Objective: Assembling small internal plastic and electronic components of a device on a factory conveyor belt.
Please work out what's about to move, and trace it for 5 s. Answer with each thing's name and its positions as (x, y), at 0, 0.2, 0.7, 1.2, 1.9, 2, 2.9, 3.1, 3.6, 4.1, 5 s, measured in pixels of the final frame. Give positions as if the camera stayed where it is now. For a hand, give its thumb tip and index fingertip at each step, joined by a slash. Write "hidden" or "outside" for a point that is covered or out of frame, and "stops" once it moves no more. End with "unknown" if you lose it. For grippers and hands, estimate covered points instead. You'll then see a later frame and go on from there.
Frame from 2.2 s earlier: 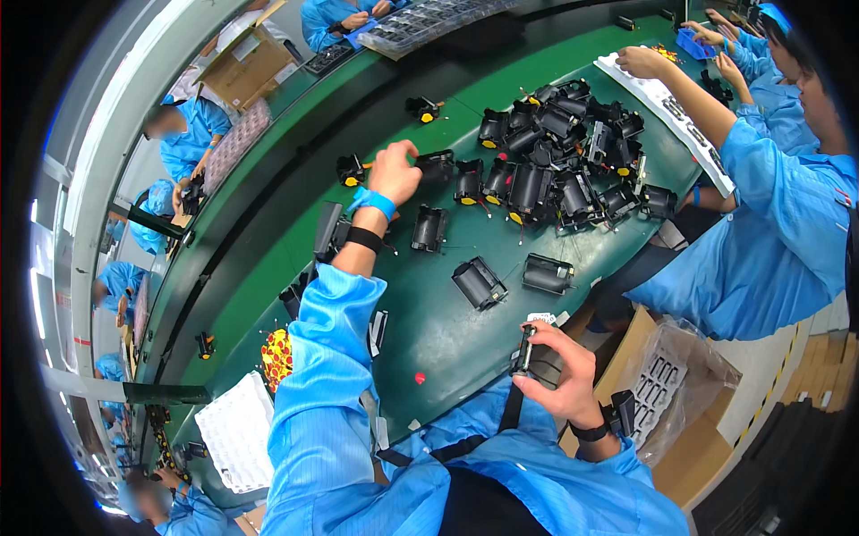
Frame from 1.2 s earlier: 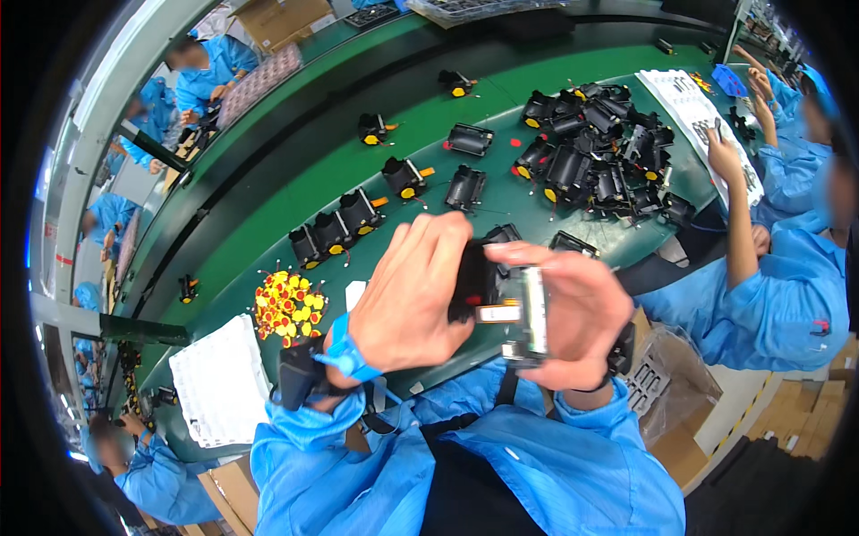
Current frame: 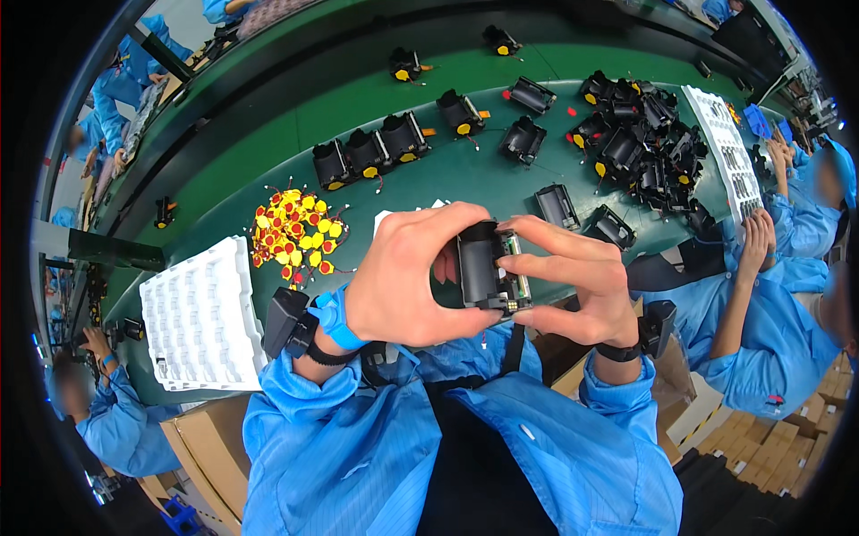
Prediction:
small printer mechanism with ribbon cable: (513, 272) (497, 255) (508, 265) (499, 292) hidden hidden (348, 206) stops
black plastic housing: (483, 265) (475, 254) (483, 291) (471, 299) (446, 255) (449, 234) (334, 210) stops
white paper slip: (383, 218) (383, 218) (383, 218) (383, 218) (383, 218) (383, 218) (383, 218) (383, 218) (413, 243) (384, 240) hidden
white paper slip: hidden hidden (438, 219) (438, 219) (438, 219) (438, 219) (438, 219) (438, 219) (473, 251) (451, 224) hidden
thin black strip: hidden hidden (416, 237) (416, 237) (416, 237) (416, 237) (416, 237) (416, 237) (416, 237) (416, 237) (450, 240)
left hand: (485, 306)/(491, 221) (490, 302)/(480, 217) (492, 338)/(488, 244) (471, 300)/(477, 258) (430, 274)/(405, 220) (425, 263)/(402, 213) (373, 300)/(369, 279) (393, 294)/(379, 273) (428, 270)/(413, 250) (386, 245)/(380, 259) (463, 247)/(423, 211)
right hand: (525, 320)/(516, 262) (497, 333)/(484, 252) (502, 280)/(503, 283) (493, 299)/(493, 283) (469, 249)/(485, 263) (473, 226)/(491, 244) (402, 182)/(423, 192) (524, 235)/(532, 241) (478, 246)/(477, 238) (462, 219)/(470, 224) (581, 281)/(581, 290)

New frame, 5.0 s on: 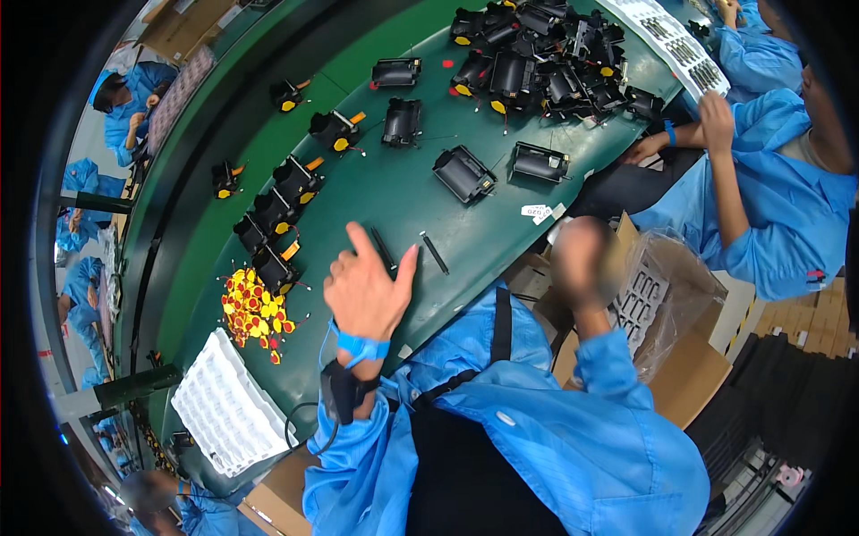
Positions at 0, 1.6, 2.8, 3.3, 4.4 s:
left hand: (407, 247)/(355, 230) (460, 282)/(449, 259) (441, 374)/(443, 369) (371, 407)/(371, 404) (245, 412)/(227, 414)
right hand: (567, 224)/(571, 233) (481, 241)/(447, 246) (636, 146)/(630, 143) (573, 168)/(585, 141) (335, 329)/(323, 325)

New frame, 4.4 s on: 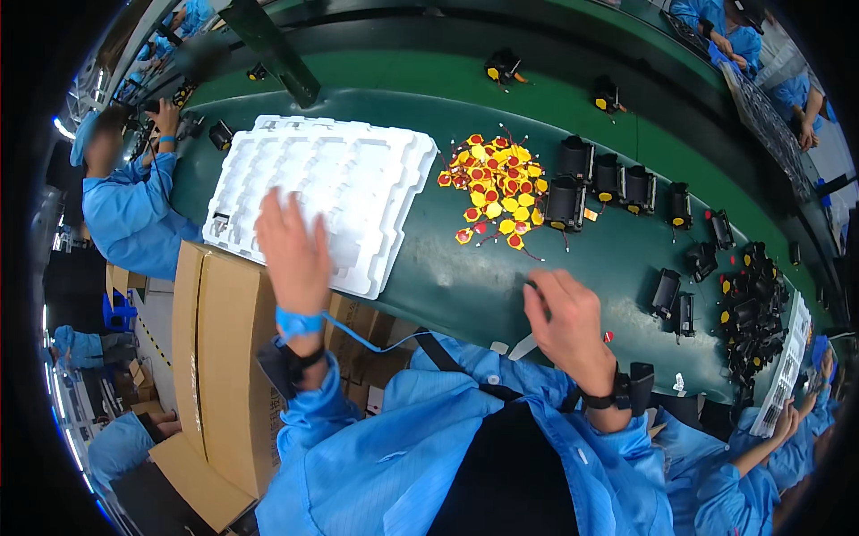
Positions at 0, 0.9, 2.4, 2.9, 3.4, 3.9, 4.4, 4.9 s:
black plastic housing: (664, 293) (664, 293) (664, 293) (664, 293) (647, 281) (622, 308) (633, 310) (616, 329)
yellow round speaker with wire: hidden (523, 334) (587, 345) (670, 377) (659, 359) (627, 337) (628, 344) hidden
left hand: (327, 223)/(304, 200) (500, 321)/(508, 308) (577, 351)/(584, 346) (588, 345)/(578, 327) (643, 309)/(642, 296) (614, 341)/(624, 318) (632, 351)/(629, 336) (599, 362)/(601, 352)
right hand: (537, 294)/(538, 283) (535, 346)/(543, 323) (597, 355)/(588, 357) (675, 384)/(668, 388) (661, 368)/(657, 365) (639, 342)/(636, 343) (640, 336)/(646, 321) (616, 369)/(647, 301)

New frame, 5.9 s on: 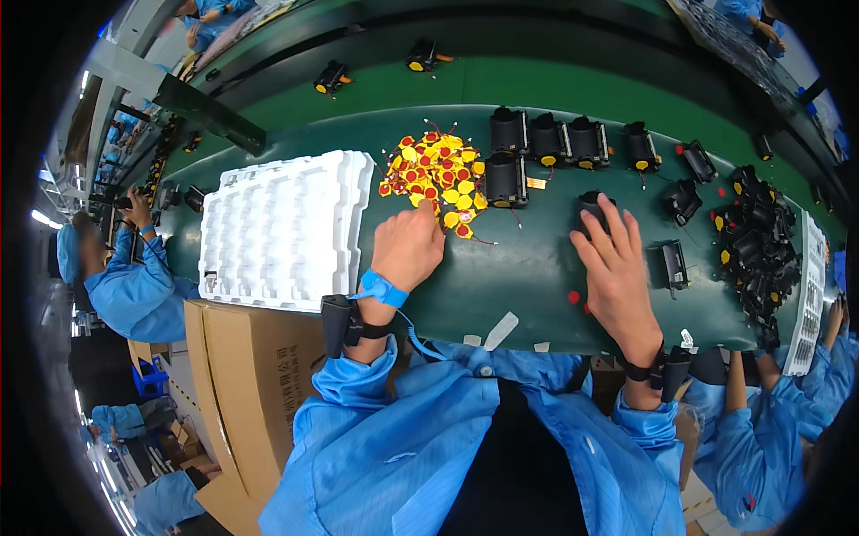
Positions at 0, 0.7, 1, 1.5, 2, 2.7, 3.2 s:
black plastic housing: (672, 264) (672, 264) (672, 264) (672, 264) (672, 264) (681, 276) (656, 292)
yellow round speaker with wire: hidden (582, 309) (597, 318) (602, 324) (692, 337) (690, 341) (650, 331)
left hand: (435, 222)/(423, 221) (568, 320)/(572, 308) (582, 325)/(584, 325) (587, 330)/(588, 328) (575, 302)/(568, 292) (670, 301)/(667, 289) (639, 323)/(646, 305)
right hand: (595, 270)/(581, 239) (591, 304)/(576, 319) (612, 314)/(593, 334) (617, 320)/(601, 340) (704, 340)/(687, 353) (690, 349)/(686, 343) (658, 336)/(657, 336)

